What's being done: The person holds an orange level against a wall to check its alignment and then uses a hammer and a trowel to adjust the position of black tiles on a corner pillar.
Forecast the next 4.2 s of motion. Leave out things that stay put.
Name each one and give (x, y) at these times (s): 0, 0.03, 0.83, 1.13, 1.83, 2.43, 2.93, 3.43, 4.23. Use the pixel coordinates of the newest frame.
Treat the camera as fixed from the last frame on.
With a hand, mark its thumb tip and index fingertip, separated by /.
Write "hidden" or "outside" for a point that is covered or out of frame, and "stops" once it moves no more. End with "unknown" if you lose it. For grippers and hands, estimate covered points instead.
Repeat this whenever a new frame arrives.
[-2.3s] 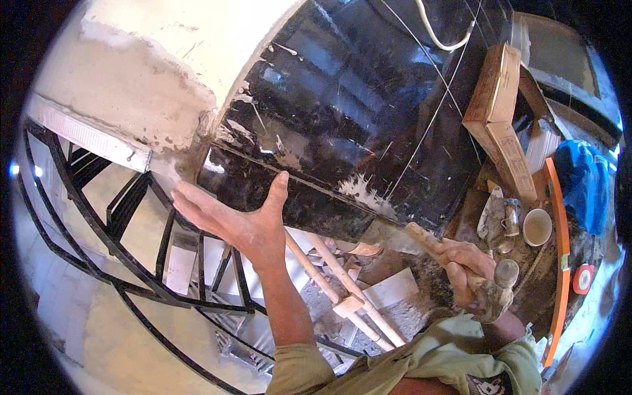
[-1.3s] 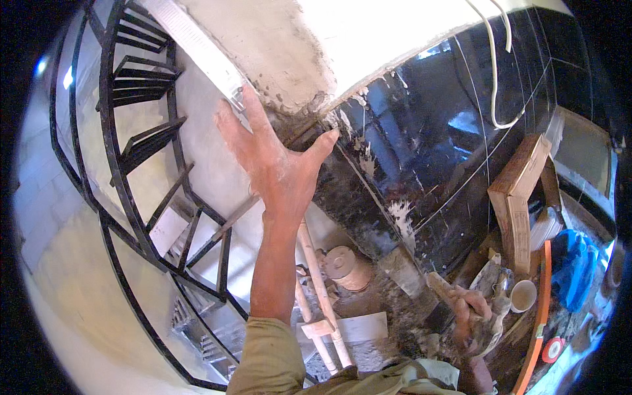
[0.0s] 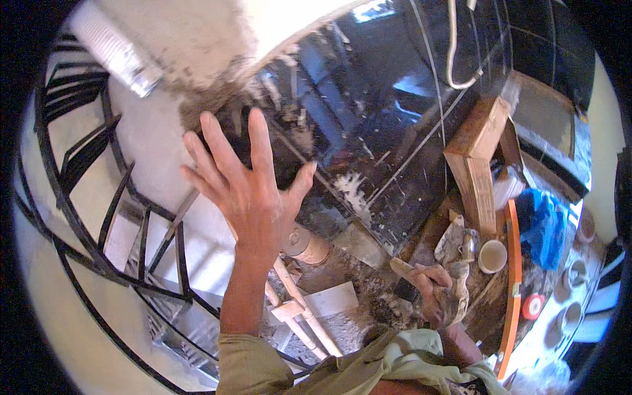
claw hammer with wooden handle: (436, 286) (438, 286) (433, 286) (439, 288) (448, 293) (441, 296) (438, 285) (438, 283) (434, 287)
left hand: (313, 166)/(264, 112) (319, 171)/(272, 116) (316, 174)/(280, 124) (307, 164)/(282, 119) (330, 191)/(303, 154) (316, 190)/(265, 164) (341, 224)/(273, 211) (336, 200)/(249, 206) (294, 147)/(195, 153)
right hand: (421, 276)/(419, 274) (421, 276)/(419, 274) (420, 277)/(413, 271) (424, 279)/(422, 277) (434, 285)/(433, 283) (420, 285)/(426, 279) (419, 274)/(421, 275) stops

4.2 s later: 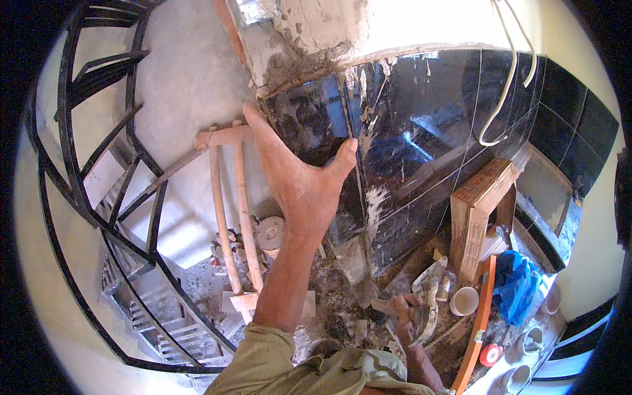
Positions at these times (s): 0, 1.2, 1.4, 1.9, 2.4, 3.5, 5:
claw hammer with wooden handle: (411, 313) (423, 318) (421, 323) (428, 322) (424, 322) (385, 296) (368, 261)
left hand: (348, 144)/(249, 110) (362, 231)/(298, 210) (358, 242)/(298, 221) (360, 232)/(291, 213) (347, 230)/(291, 210) (341, 195)/(321, 165) (336, 190)/(316, 164)
right hand: (400, 300)/(402, 302) (410, 308)/(410, 310) (411, 312)/(410, 313) (414, 318)/(421, 312) (408, 319)/(410, 316) (400, 292)/(385, 280) (385, 262)/(373, 255)

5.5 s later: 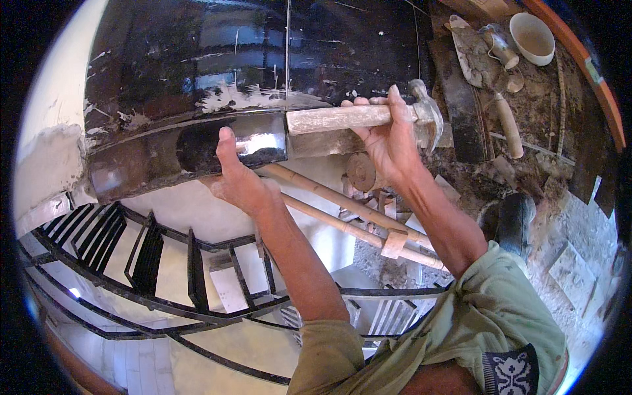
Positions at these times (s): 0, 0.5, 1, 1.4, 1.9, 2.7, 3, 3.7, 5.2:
claw hammer with wooden handle: (367, 117) (456, 183) (591, 144) (586, 136) stops
pointed trowel with wooden handle: (478, 67) (478, 67) (478, 67) (478, 67) (478, 67) (407, 173) (367, 190) (337, 180) (329, 180)
left hand: (228, 132)/(225, 132) (224, 129)/(224, 135) (231, 124)/(216, 136) (235, 125)/(225, 137) (240, 130)/(220, 150) (231, 127)/(223, 133) (231, 123)/(225, 143) (227, 123)/(234, 136) (231, 125)/(229, 139)
right hand: (397, 92)/(376, 102) (449, 158)/(445, 165) (585, 144)/(590, 135) (581, 131)/(578, 110) (532, 125)/(533, 98) (425, 229)/(419, 214) (381, 243)/(377, 238) (354, 236)/(352, 228) (353, 223)/(354, 218)

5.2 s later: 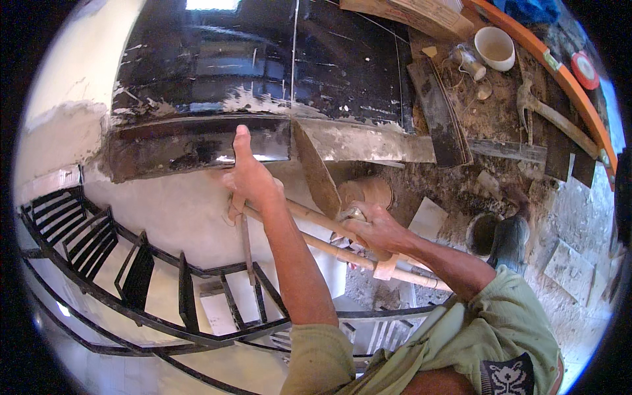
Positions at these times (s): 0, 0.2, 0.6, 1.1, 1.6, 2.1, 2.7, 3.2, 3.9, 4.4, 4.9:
pointed trowel with wooden handle: (324, 186) (336, 181) (388, 213) (472, 259) (467, 230) (429, 164) (376, 115) (402, 114) (478, 117) (476, 106) (479, 112)
left hand: (241, 130)/(235, 147) (243, 127)/(230, 145) (244, 127)/(221, 139) (263, 120)/(221, 121) (238, 127)/(208, 161) (223, 145)/(198, 174) (150, 140)/(105, 199) (113, 133)/(77, 197) (303, 220)/(271, 233) (408, 242)/(380, 235) (422, 237)/(397, 229)
right hand: (346, 224)/(347, 222) (358, 223)/(358, 219) (424, 246)/(426, 233) (484, 283)/(489, 275) (480, 247)/(483, 241) (461, 204)/(459, 194) (420, 150)/(420, 137) (445, 151)/(450, 137) (520, 145)/(516, 126) (516, 132)/(512, 119) (532, 104)/(529, 93)

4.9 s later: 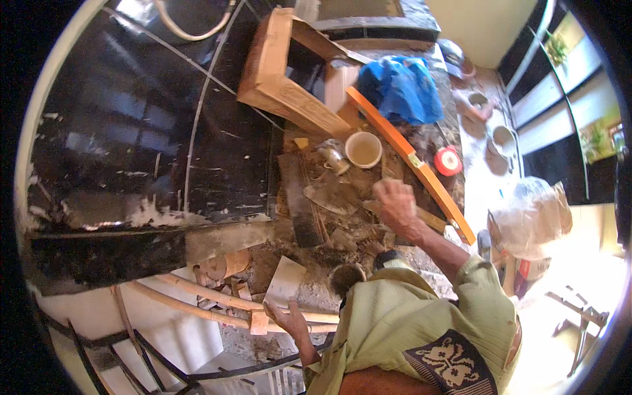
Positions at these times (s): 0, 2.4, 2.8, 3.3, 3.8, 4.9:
orange spirit level: (414, 161) (132, 132) (122, 129) (128, 135) (127, 136) hidden
left hand: (291, 300)/(268, 296) (302, 305)/(293, 307) (292, 285)/(284, 286) (292, 276)/(285, 277) (291, 275)/(283, 276) (315, 319)/(312, 319)
right hand: (387, 193)/(386, 184) (67, 132)/(87, 117) (53, 128)/(78, 110) (57, 118)/(81, 108) (56, 123)/(78, 110) unknown

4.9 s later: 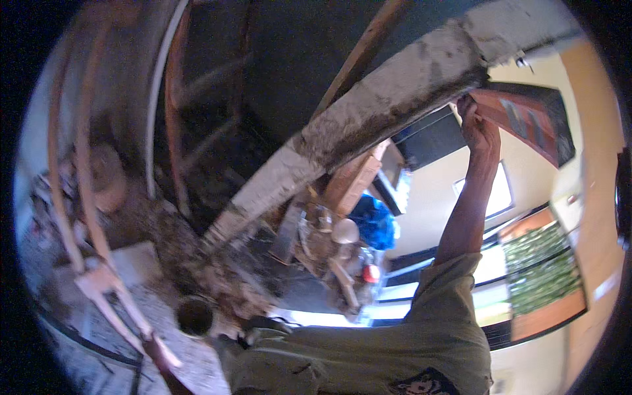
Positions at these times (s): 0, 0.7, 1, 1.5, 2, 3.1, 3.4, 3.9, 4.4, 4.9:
orange spirit level: (499, 109) (494, 98) (504, 109) (508, 97) (466, 62) (465, 62) (466, 60) (466, 65) (457, 82) (399, 182)
left hand: (155, 332)/(149, 330) (183, 361)/(174, 364) (187, 360)/(178, 364) (186, 355)/(176, 359) (285, 193)/(252, 143) (455, 70)/(486, 37) (449, 73)/(485, 31) (457, 70)/(473, 36) (469, 131)/(481, 79) (331, 236)/(292, 189)
right hand: (480, 101)/(470, 93) (488, 94)/(469, 87) (492, 102)/(473, 94) (494, 96)/(473, 87) (469, 87)/(466, 80) (484, 96)/(473, 85) (482, 93)/(471, 83) (481, 98)/(471, 88) (474, 112)/(465, 100) (441, 155)/(434, 154)

